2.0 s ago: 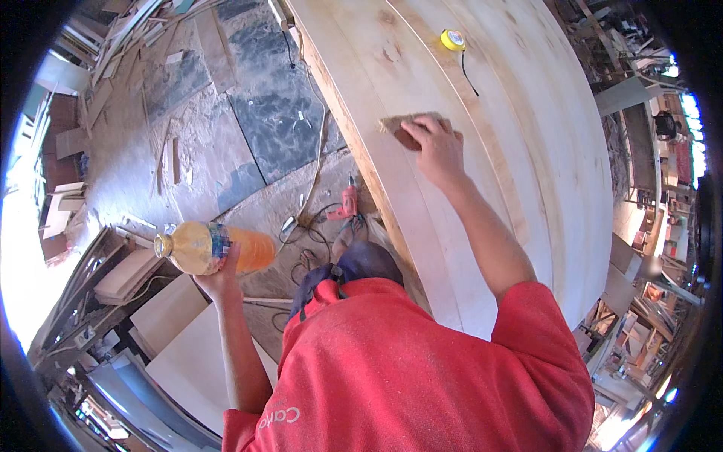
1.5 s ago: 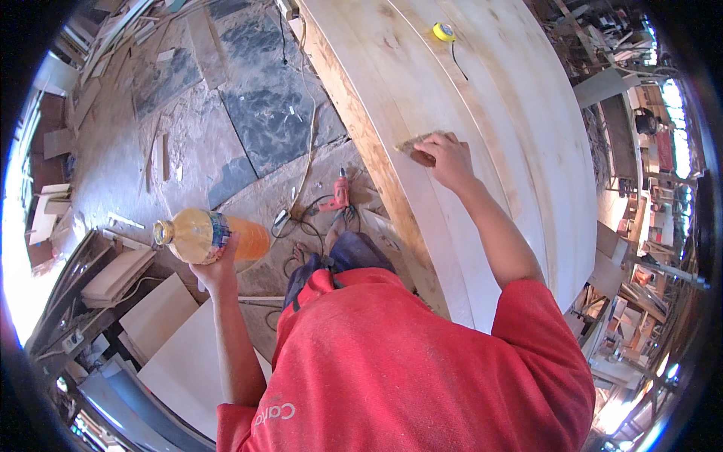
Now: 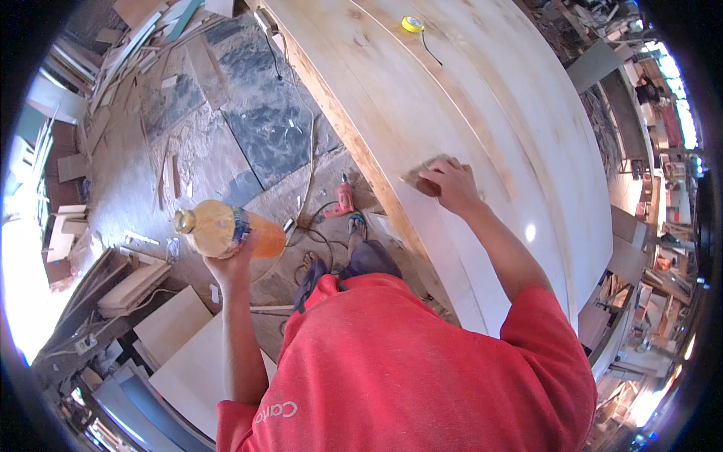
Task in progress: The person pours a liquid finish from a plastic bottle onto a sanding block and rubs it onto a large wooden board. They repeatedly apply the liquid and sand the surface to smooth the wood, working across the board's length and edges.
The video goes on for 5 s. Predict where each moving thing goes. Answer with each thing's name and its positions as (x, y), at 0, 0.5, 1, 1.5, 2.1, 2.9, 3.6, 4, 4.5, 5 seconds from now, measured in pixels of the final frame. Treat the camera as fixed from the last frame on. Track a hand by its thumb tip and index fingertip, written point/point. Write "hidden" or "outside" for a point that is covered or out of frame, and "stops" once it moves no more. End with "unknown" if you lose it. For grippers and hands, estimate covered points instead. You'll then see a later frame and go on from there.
plastic bottle of amber liquid: (232, 231) (251, 219) (241, 209) (270, 196) (259, 195) (242, 197) (255, 208) (264, 225) (257, 219) (269, 263)
flat brown sanding block: (427, 177) (405, 250) (363, 277) (387, 279) (381, 279) (356, 272) (354, 275) (367, 281) (399, 255) (422, 150)
left hand: (254, 234)/(224, 218) (263, 251)/(242, 201) (237, 218)/(263, 175) (267, 191)/(310, 162) (261, 193)/(299, 162) (244, 196)/(276, 167) (249, 206)/(272, 173) (265, 236)/(270, 196) (284, 234)/(260, 202) (295, 266)/(262, 249)
right hand: (441, 185)/(426, 177) (415, 251)/(412, 234) (388, 267)/(362, 256) (413, 268)/(380, 257) (406, 268)/(375, 258) (379, 261)/(351, 248) (376, 262)/(351, 246) (386, 271)/(360, 250) (412, 261)/(397, 248) (438, 161)/(418, 148)

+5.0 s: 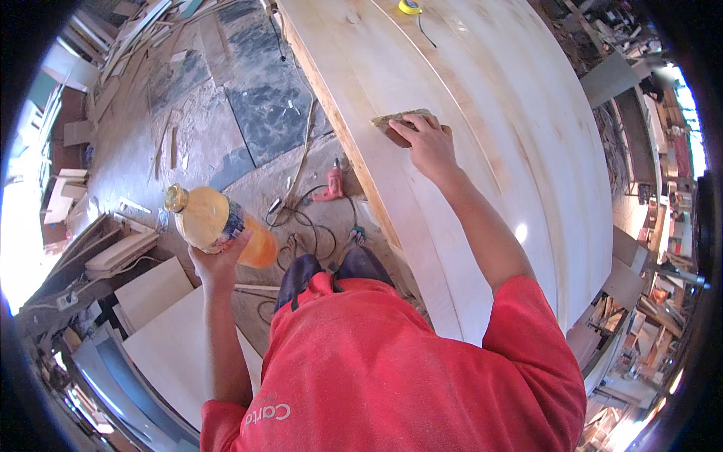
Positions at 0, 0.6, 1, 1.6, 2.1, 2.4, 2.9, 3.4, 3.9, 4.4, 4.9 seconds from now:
plastic bottle of amber liquid: (223, 226) (227, 230) (237, 220) (233, 236) (262, 258) (264, 265) (245, 318) (267, 328) (288, 318) (273, 322) (271, 325)
flat brown sanding block: (401, 127) (390, 127) (419, 186) (398, 137) (409, 183) (431, 221) (426, 188) (418, 182) (446, 261) (418, 180) (410, 173)
left hand: (247, 232)/(218, 212) (251, 235)/(224, 217) (260, 228)/(236, 206) (260, 243)/(233, 223) (290, 264)/(260, 244) (291, 274)/(264, 251) (269, 324)/(240, 305) (291, 332)/(262, 317) (313, 325)/(286, 305) (298, 326)/(267, 310) (297, 328)/(266, 313)
right hand: (418, 140)/(396, 124) (405, 134)/(389, 128) (435, 188)/(419, 181) (411, 145)/(397, 134) (424, 187)/(414, 185) (448, 222)/(436, 217) (442, 199)/(428, 186) (437, 191)/(422, 182) (460, 260)/(449, 257) (440, 192)/(424, 179) (430, 176)/(417, 172)

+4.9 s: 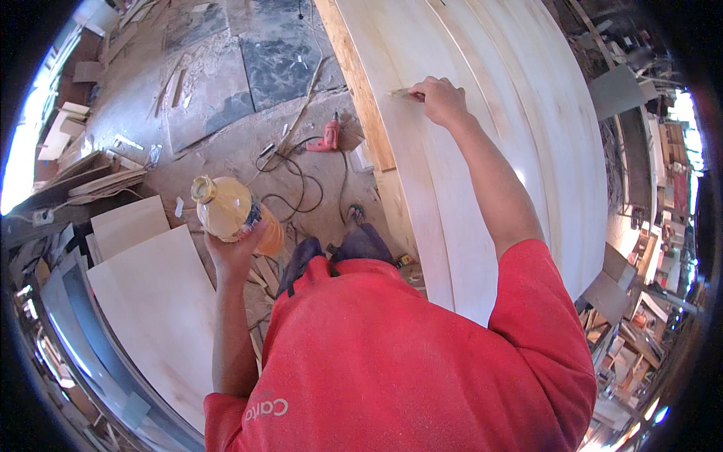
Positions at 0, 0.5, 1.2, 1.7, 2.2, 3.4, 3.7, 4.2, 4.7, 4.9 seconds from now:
plastic bottle of amber liquid: (237, 215) (243, 206) (269, 228) (308, 222) (298, 173) (377, 184) (404, 188) (401, 186) (363, 210) (360, 226)
flat brown sanding block: (409, 95) (445, 206) (441, 202) (485, 258) (391, 265) (398, 284) (399, 289) (398, 290) (409, 307) (416, 315)
left hand: (265, 223)/(236, 201) (266, 221)/(245, 191) (294, 245)/(269, 216) (331, 246)/(309, 200) (289, 183)/(330, 147) (381, 176)/(437, 173) (405, 183)/(450, 182) (403, 178)/(450, 182) (347, 214)/(398, 186) (339, 234)/(386, 201)
right hand: (428, 99)/(415, 95) (461, 214)/(447, 206) (454, 212)/(441, 202) (481, 264)/(479, 251) (416, 269)/(398, 249) (423, 284)/(404, 260) (426, 288)/(404, 264) (422, 289)/(402, 269) (439, 303)/(417, 281) (444, 312)/(422, 284)

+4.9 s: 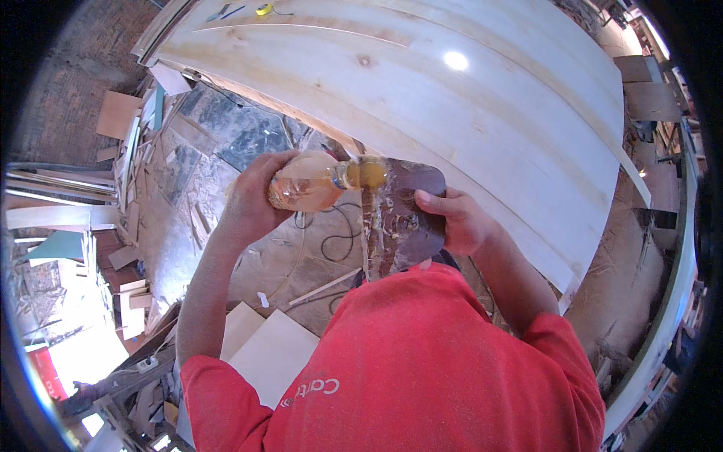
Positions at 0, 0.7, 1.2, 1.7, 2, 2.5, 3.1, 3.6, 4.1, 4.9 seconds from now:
plastic bottle of amber liquid: (303, 183) (276, 208) (312, 270) (314, 271) (310, 279) (315, 285) (334, 301) (331, 296) (323, 300) (335, 300)
flat brown sanding block: (402, 216) (468, 151) (425, 135) (404, 135) (457, 161) (460, 146) (372, 112) (368, 113) (436, 148) (488, 186)
left hand: (299, 200)/(298, 154) (297, 211)/(266, 198) (330, 265)/(298, 264) (336, 264)/(305, 262) (334, 272)/(303, 265) (341, 278)/(310, 270) (354, 289)/(323, 294) (354, 285)/(321, 289) (347, 290)/(316, 286) (358, 291)/(326, 283)
right hand: (416, 192)/(390, 188) (472, 160)/(461, 146) (441, 135)/(421, 135) (419, 132)/(407, 137) (473, 156)/(458, 161) (471, 146)/(456, 144) (389, 101)/(376, 106) (379, 102)/(374, 110) (450, 136)/(441, 144) (503, 179)/(490, 183)

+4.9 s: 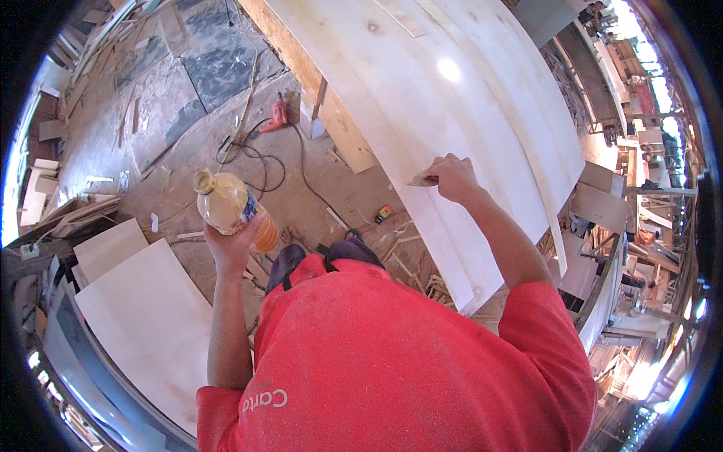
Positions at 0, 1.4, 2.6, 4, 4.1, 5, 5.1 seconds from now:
plastic bottle of amber liquid: (235, 209) (411, 20) (422, 37) stops
flat brown sanding block: (425, 179) (498, 215) (519, 203) (488, 309) (486, 310) (485, 302) (494, 310)
left hand: (260, 216)/(231, 195) (427, 39)/(406, 10) (421, 254)/(410, 255) (434, 234)/(435, 241) (439, 237)/(439, 244) (436, 235)/(434, 246) (436, 235)/(434, 248)
right hand: (442, 177)/(428, 177) (503, 222)/(502, 211) (529, 211)/(523, 198) (485, 313)/(487, 316) (486, 314)/(487, 317) (481, 308)/(481, 311) (490, 314)/(489, 318)

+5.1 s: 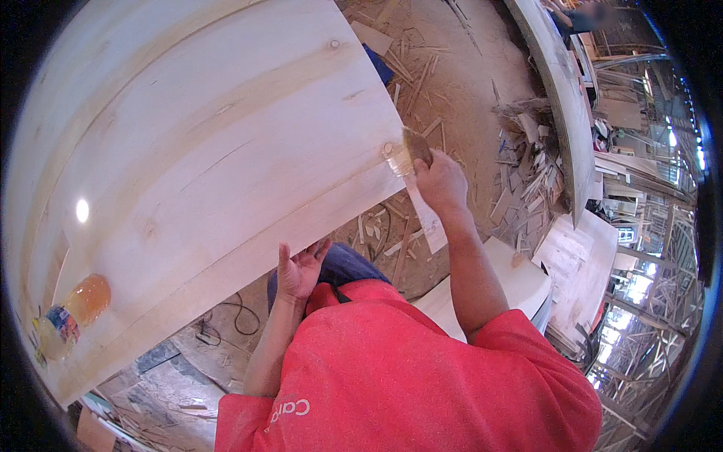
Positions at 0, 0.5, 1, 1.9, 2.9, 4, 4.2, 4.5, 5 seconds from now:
plastic bottle of amber liquid: (69, 315) (69, 315) (69, 315) (69, 315) (69, 315) (69, 315) (69, 315) (70, 305) (49, 305)
flat brown sanding block: (416, 148) (382, 158) (334, 188) (403, 147) (255, 232) (336, 149) (346, 135) (316, 183) (266, 254)
left hand: (279, 244)/(299, 223) (279, 241)/(303, 224) (282, 242)/(301, 224) (245, 270)/(257, 254) (246, 274)/(265, 249) (232, 304)/(221, 302) (125, 315)/(103, 348) (91, 289)/(62, 300) (70, 295)/(40, 282)
right hand: (418, 163)/(424, 156) (386, 176)/(387, 169) (344, 201)/(344, 191) (410, 159)/(413, 149) (268, 251)/(272, 238) (357, 150)/(332, 144) (354, 145)/(357, 129) (330, 192)/(324, 179) (290, 259)/(275, 231)

